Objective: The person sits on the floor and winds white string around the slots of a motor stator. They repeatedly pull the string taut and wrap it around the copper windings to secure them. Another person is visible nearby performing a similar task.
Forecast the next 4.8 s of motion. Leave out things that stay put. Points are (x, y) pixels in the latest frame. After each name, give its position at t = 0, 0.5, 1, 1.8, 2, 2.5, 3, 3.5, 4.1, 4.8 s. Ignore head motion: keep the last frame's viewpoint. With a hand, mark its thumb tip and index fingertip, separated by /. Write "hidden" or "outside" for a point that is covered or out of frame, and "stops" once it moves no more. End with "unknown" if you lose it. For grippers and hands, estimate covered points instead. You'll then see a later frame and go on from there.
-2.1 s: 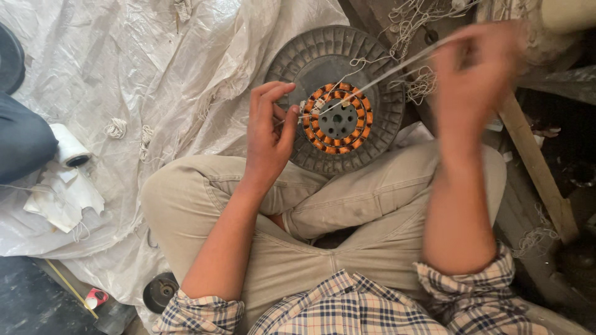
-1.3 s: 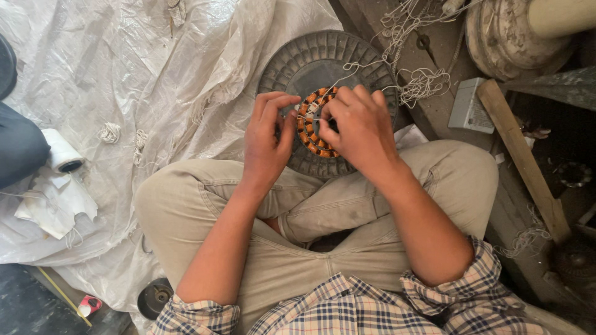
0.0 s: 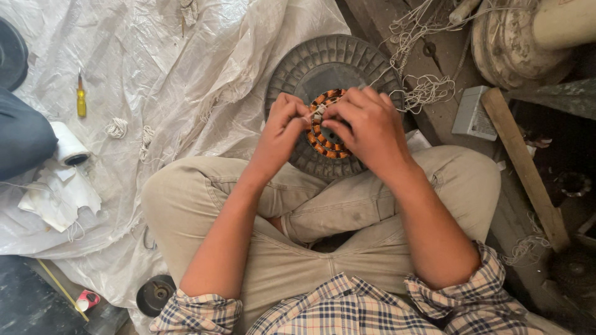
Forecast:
white string: (315, 115) (311, 64) (324, 62) (304, 107) (315, 110) (272, 114) (270, 112) (310, 198) (270, 148) (306, 113)
left hand: (306, 119)/(308, 118) (260, 87)/(244, 70) (308, 111)/(300, 97) (296, 97)/(289, 88) (317, 125)/(313, 102) (221, 108)/(233, 117) (116, 75)/(136, 74) (333, 173)/(326, 166) outside/(2, 158) (279, 135)/(283, 91)
right hand: (324, 122)/(329, 113) (321, 111)/(328, 107) (328, 123)/(331, 112) (318, 125)/(320, 110) (331, 109)/(335, 104) (311, 128)/(315, 111) (404, 161)/(362, 151) (281, 330)/(281, 320) (407, 166)/(401, 168) (319, 136)/(313, 135)

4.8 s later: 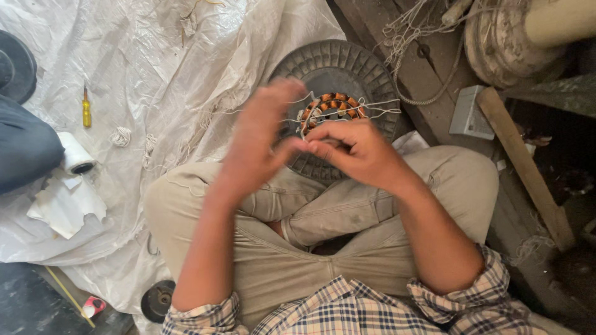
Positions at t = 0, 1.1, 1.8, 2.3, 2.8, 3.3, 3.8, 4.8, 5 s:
white string: (305, 121) (292, 115) (304, 126) (277, 99) (278, 123) (236, 134) (302, 125) (312, 118) (278, 110)
left hand: (280, 142)/(283, 100) (213, 101)/(224, 101) (185, 94)/(192, 74) (118, 85)/(136, 87) (179, 108)/(168, 108) (327, 132)/(324, 111) (320, 130)/(322, 104) (310, 120)/(307, 114) (239, 90)/(243, 92)
right hand: (319, 143)/(313, 142) (383, 119)/(379, 135) (361, 121)/(354, 133) (415, 112)/(408, 131) (323, 129)/(328, 124) (342, 109)/(344, 103) (318, 128)/(324, 122) (322, 121)/(326, 112) (315, 136)/(318, 119)

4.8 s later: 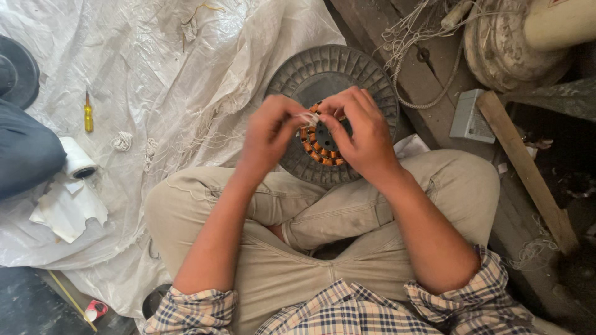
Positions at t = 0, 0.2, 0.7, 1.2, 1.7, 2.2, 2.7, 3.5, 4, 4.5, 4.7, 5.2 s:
white string: (307, 118) (274, 111) (299, 116) (257, 117) (282, 119) (303, 148) (297, 104) (326, 104) (278, 100) (310, 126) (287, 114) (309, 126)
left hand: (305, 120)/(303, 114) (234, 91)/(239, 93) (311, 144)/(293, 93) (123, 91)/(154, 97) (187, 79)/(180, 67) (290, 149)/(284, 146) (150, 75)/(116, 69) (69, 87)/(74, 92) (161, 89)/(181, 97) (296, 134)/(298, 105) (223, 104)/(232, 105) (272, 113)/(280, 99)
right hand: (317, 121)/(321, 112) (311, 136)/(314, 120) (329, 132)/(318, 118) (330, 142)/(329, 135) (358, 126)/(343, 125) (322, 158)/(314, 157) (362, 123)/(354, 125) (450, 97)/(424, 127) (383, 107)/(368, 124) (340, 126)/(335, 132) (357, 136)/(356, 144) (332, 138)/(330, 144)

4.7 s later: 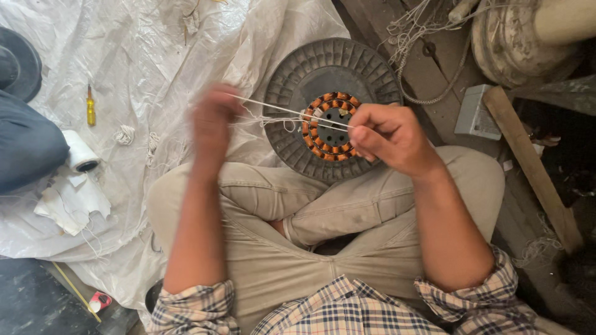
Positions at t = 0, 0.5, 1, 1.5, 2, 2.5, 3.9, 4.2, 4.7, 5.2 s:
white string: (289, 111) (311, 123) (284, 119) (281, 119) (235, 117) (295, 120) (342, 63) (315, 117) (322, 96) (304, 95)
left hand: (225, 101)/(234, 102) (274, 111)/(282, 96) (64, 99)/(96, 102) (197, 110)/(166, 110) (320, 129)/(317, 113) (312, 129)/(304, 101) (125, 60)/(144, 81) (317, 131)/(303, 92) (109, 62)/(113, 73) (209, 86)/(214, 95)
right hand: (359, 134)/(359, 142) (334, 136)/(332, 142) (399, 108)/(395, 118) (320, 122)/(321, 114) (339, 107)/(341, 97) (322, 117)/(329, 112) (565, 75)/(527, 83) (330, 128)/(325, 135) (404, 96)/(390, 106) (395, 88)/(387, 84)

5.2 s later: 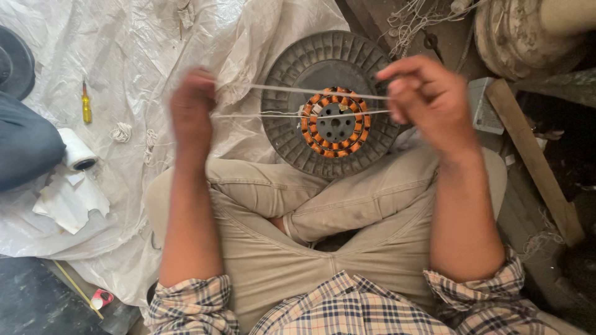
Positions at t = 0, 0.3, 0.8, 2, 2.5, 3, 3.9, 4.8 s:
white string: (303, 91) (323, 105) (270, 92) (325, 119) (307, 126) (277, 113) (317, 109) (293, 103)
left hand: (206, 83)/(212, 92) (85, 77)/(57, 66) (98, 76)/(120, 81) (303, 132)/(308, 115) (145, 69)/(88, 65) (211, 61)/(184, 39) (313, 115)/(307, 103) (284, 95)/(272, 74)
right hand: (394, 84)/(387, 80) (400, 96)/(393, 98) (421, 97)/(383, 113) (372, 108)/(343, 127) (373, 85)/(367, 108) (347, 91)/(359, 54) (328, 113)/(331, 101) (318, 113)/(321, 106)

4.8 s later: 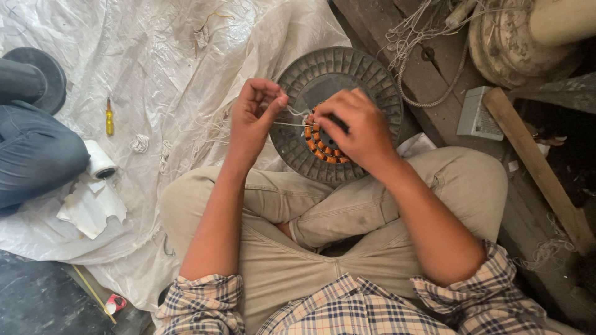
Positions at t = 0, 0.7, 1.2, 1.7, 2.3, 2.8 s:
white string: (296, 112) (262, 112) (261, 112) (257, 101) (240, 164) (290, 165)
left hand: (288, 106)/(276, 87) (209, 79)/(217, 74) (194, 92)/(182, 75) (141, 324)/(122, 334) (190, 265)/(169, 247) (206, 177)/(212, 178)
right hand: (320, 121)/(322, 115) (312, 124)/(315, 118) (315, 114)/(321, 115) (322, 100)/(321, 102) (294, 140)/(290, 130) (369, 125)/(337, 117)

